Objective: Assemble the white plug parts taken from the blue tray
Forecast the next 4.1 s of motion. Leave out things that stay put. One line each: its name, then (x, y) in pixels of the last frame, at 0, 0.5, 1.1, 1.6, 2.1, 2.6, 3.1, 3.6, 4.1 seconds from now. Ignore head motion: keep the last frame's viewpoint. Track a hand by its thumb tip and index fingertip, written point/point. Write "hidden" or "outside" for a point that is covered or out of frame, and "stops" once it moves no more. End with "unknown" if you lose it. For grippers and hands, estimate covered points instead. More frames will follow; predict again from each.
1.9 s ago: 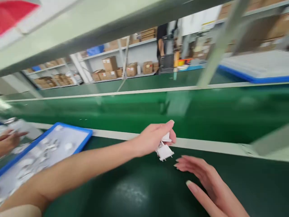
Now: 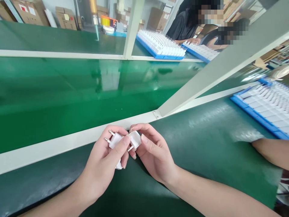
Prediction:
bunch of white plug parts: (117, 148) (115, 151) (119, 156) (119, 163) (118, 165) (118, 173) (120, 169) (123, 161) (122, 163)
white two-pin plug part: (135, 140) (135, 142) (142, 155) (135, 150) (143, 141) (137, 149) (141, 153) (143, 148) (144, 149)
left hand: (129, 134)/(126, 137) (129, 139)/(128, 141) (140, 146)/(135, 156) (128, 132)/(125, 152) (113, 117)/(138, 139) (105, 124)/(139, 131) (133, 137)/(134, 127) (115, 124)/(134, 134) (120, 126)/(135, 136)
right hand: (140, 135)/(134, 131) (140, 132)/(130, 134) (142, 129)/(140, 144) (139, 142)/(134, 141) (139, 132)/(139, 137) (124, 158)/(126, 153) (121, 169)/(125, 150) (127, 149)/(126, 143) (135, 147)/(135, 143)

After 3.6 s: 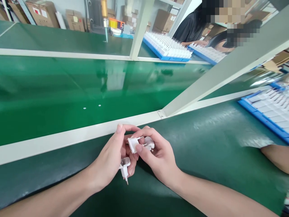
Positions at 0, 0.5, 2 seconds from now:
bunch of white plug parts: (130, 155) (129, 156) (124, 139)
white two-pin plug part: (149, 143) (151, 145) (148, 159)
left hand: (123, 120)/(139, 132) (128, 122)/(141, 133) (117, 115)/(132, 128)
right hand: (134, 143)/(133, 138) (141, 142)/(141, 139) (133, 153)/(129, 157)

